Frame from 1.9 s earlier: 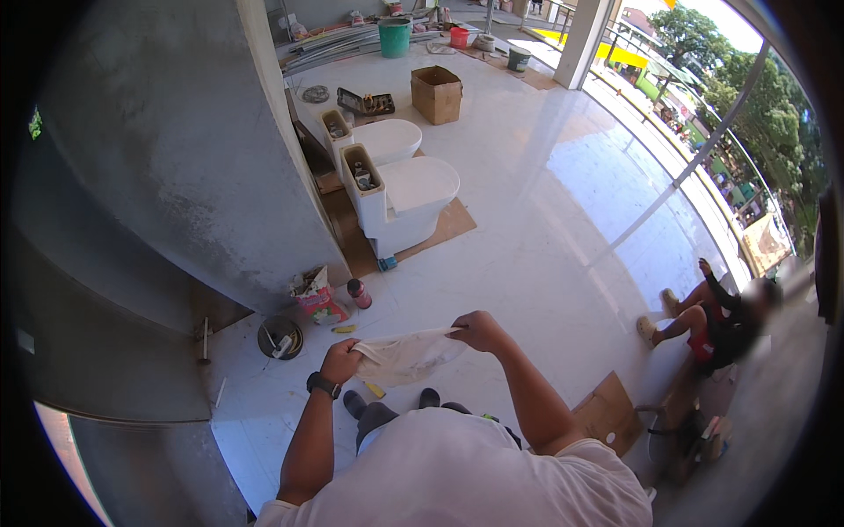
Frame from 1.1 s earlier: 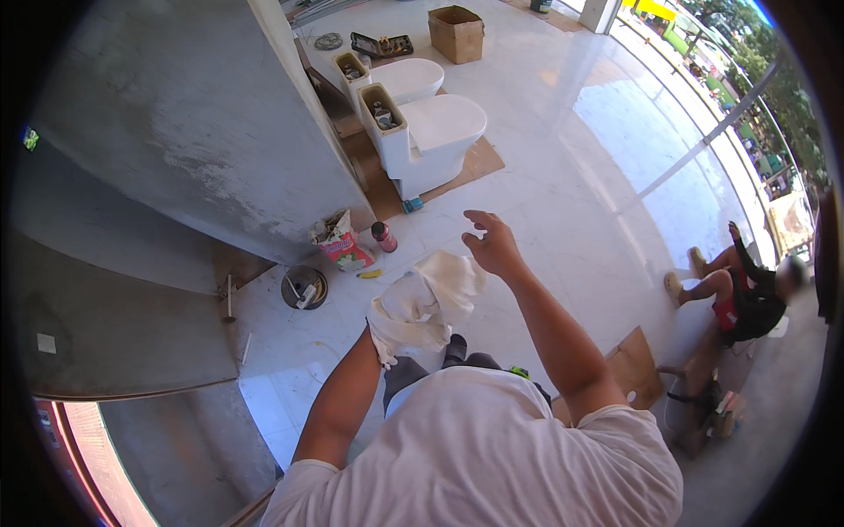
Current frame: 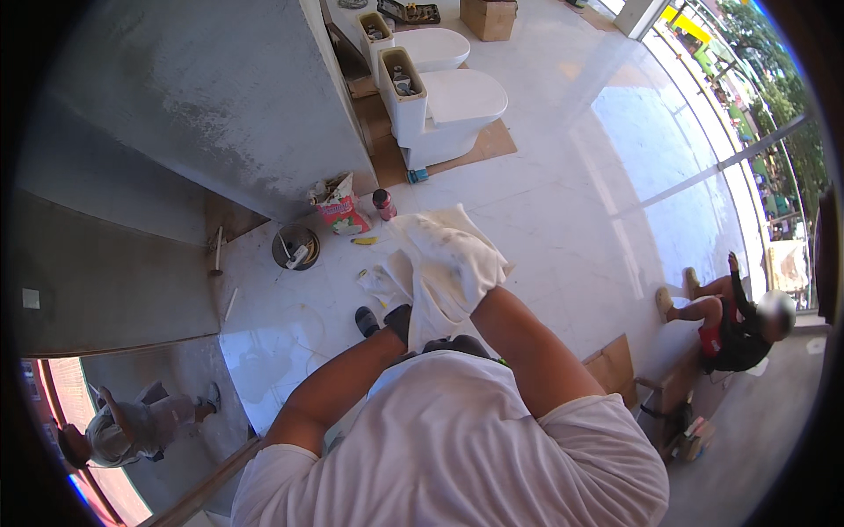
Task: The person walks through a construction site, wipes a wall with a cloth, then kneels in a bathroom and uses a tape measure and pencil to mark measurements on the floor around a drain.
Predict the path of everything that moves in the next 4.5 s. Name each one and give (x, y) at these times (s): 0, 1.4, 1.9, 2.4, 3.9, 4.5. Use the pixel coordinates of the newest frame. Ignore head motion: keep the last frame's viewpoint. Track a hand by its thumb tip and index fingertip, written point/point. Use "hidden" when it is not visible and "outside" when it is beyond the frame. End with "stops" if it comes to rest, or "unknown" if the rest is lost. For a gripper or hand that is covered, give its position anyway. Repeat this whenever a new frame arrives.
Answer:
white cloth: (442, 270) (391, 269) (476, 290) (443, 332) (529, 237) (474, 306)
left hand: (448, 290)/(453, 271) (405, 278)/(402, 274) (320, 312)/(318, 318) (346, 247)/(347, 254) (321, 279)/(317, 271) (329, 270)/(329, 278)
right hand: (447, 287)/(447, 275) (404, 301)/(404, 265) (495, 269)/(494, 267) (451, 328)/(449, 326) (542, 224)/(541, 215) (482, 295)/(484, 294)

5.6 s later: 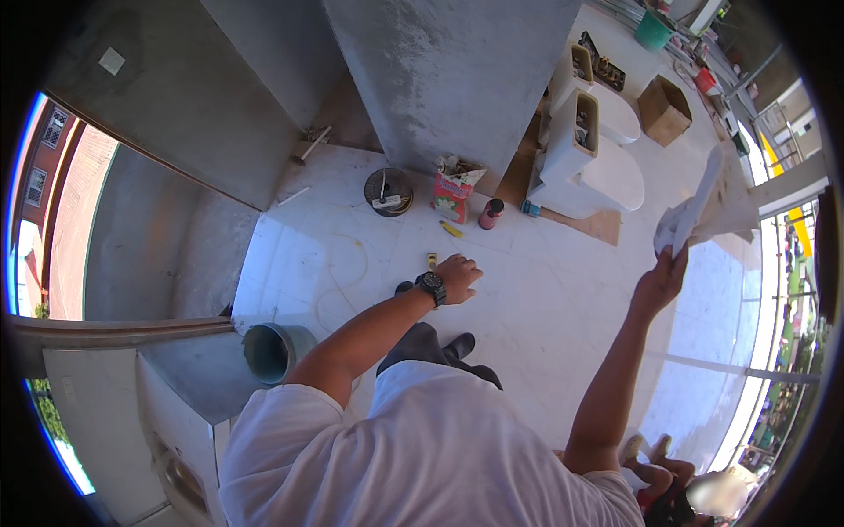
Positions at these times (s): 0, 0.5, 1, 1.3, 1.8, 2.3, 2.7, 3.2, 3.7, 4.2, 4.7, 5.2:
white cloth: (705, 211) (573, 379) (494, 338) (399, 259) (360, 202) (339, 143) (298, 91) (321, 70) (360, 48) (362, 58) (385, 30) outside
left hand: (473, 291)/(478, 277) (305, 306)/(305, 309) (332, 367)/(336, 371) (268, 324)/(272, 328) (285, 322)/(290, 329) (245, 223)/(249, 231) (234, 177)/(234, 181) (264, 108)/(264, 114) (316, 41)/(310, 48) (336, 14)/(334, 17) outside outside
right hand: (666, 254)/(676, 242) (571, 373)/(573, 371) (509, 347)/(514, 340) (398, 237)/(406, 231) (389, 201)/(396, 199) (341, 140)/(349, 139) (310, 86)/(319, 84) (321, 69)/(332, 70) (355, 50)/(363, 54) (359, 55)/(363, 61) (376, 26)/(379, 35) outside

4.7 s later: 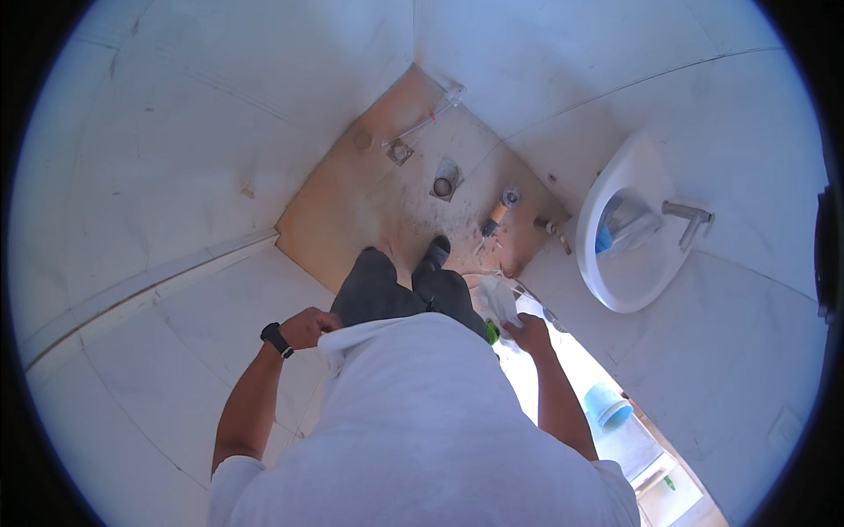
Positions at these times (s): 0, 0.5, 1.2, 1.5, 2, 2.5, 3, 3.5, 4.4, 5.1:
white cloth: (498, 300) (422, 269) (470, 375) (470, 343) (462, 394) (479, 374) (488, 318) (438, 282) (425, 261) (626, 306)
left hand: (338, 341)/(342, 336) (258, 281)/(259, 283) (68, 243)/(80, 272) (288, 475)/outside (458, 481)/(527, 498) (384, 265)/(381, 253) (358, 267)/(358, 256) (345, 290)/(338, 280) (407, 261)/(400, 256) (411, 204)/(404, 197)
right hand: (505, 323)/(519, 318) (423, 331)/(423, 324) (448, 461)/(452, 451) (499, 389)/(492, 383) (482, 393)/(482, 395) (489, 391)/(494, 396) (491, 339)/(502, 329) (440, 297)/(451, 289) (442, 253)/(445, 252) (635, 301)/(644, 312)

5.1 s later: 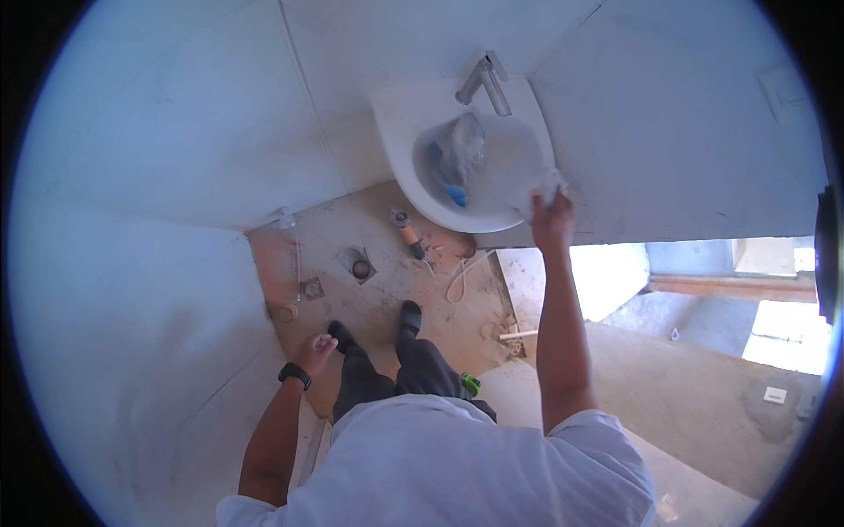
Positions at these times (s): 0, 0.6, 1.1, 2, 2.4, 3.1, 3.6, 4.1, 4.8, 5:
white cloth: (541, 194) (523, 195) (523, 195) hidden hidden hidden hidden hidden hidden hidden
green tape measure: (471, 385) (471, 385) (477, 354) (358, 291) (370, 308) (367, 298) stops
left hand: (334, 342)/(329, 340) (332, 428)/(332, 424) (319, 425)/(313, 423) (345, 276)/(345, 278) (333, 226)/(332, 226) (355, 263)/(353, 262) stops
right hand: (533, 193)/(555, 183) (472, 332)/(478, 328) (470, 363)/(472, 354) (359, 297)/(363, 287) (371, 307)/(375, 314) (363, 285)/(367, 294) stops

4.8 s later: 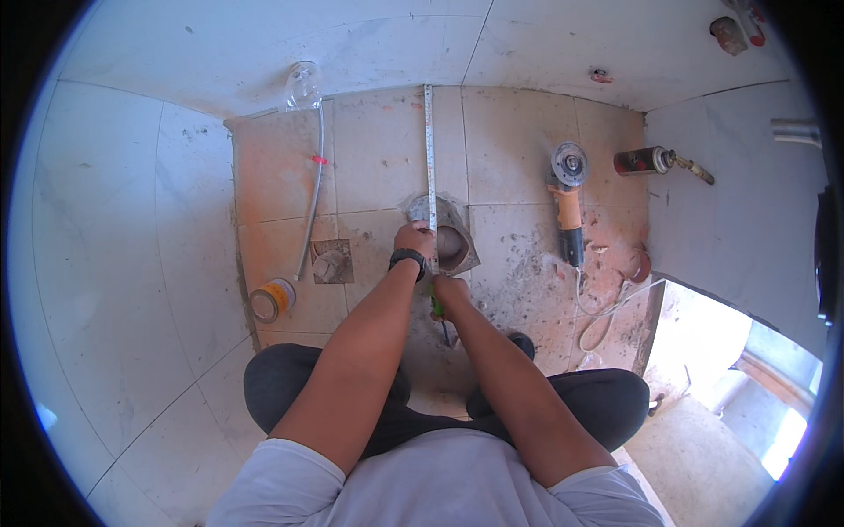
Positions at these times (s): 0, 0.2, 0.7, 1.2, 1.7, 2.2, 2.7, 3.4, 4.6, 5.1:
green tape measure: (438, 306) (437, 305) (437, 305) (437, 302) (433, 301) (448, 300) (559, 253) (477, 278) (399, 319) (411, 281)
orange angle grinder: (568, 207) (568, 207) (568, 207) (568, 207) (568, 207) (568, 207) (568, 207) (568, 207) (615, 205) (613, 210)
left hand: (434, 233)/(431, 228) (433, 233)/(431, 228) (432, 232)/(429, 227) (434, 232)/(432, 227) (415, 224)/(412, 224) (387, 160)/(387, 154) (335, 193)/(338, 192) (390, 264)/(392, 268) (380, 304)/(382, 307) (390, 265)/(393, 268)
right hand: (435, 279)/(437, 291) (436, 279)/(437, 290) (437, 278)/(438, 289) (433, 277)/(436, 284) (429, 275)/(432, 283) (439, 279)/(439, 290) (552, 255)/(560, 254) (467, 294)/(475, 275) (600, 225)/(621, 224) (598, 231)/(614, 230)

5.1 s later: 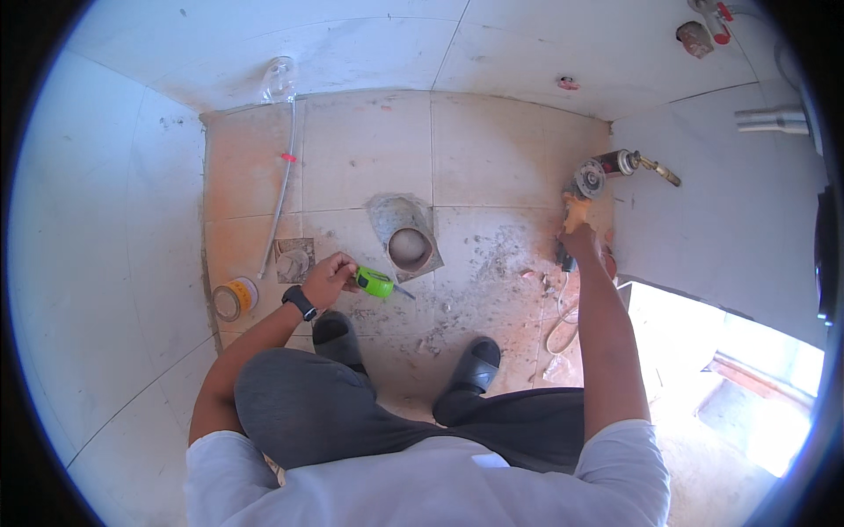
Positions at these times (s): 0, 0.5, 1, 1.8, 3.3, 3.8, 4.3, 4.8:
green tape measure: (374, 282) (403, 271) (523, 208) (513, 209) stops
left hand: (354, 266)/(356, 269) (390, 262)/(393, 266) (342, 202)/(342, 202) stops
right hand: (562, 235)/(579, 234) (389, 287)/(396, 268) (516, 215)/(517, 204) (507, 208)/(513, 206) stops

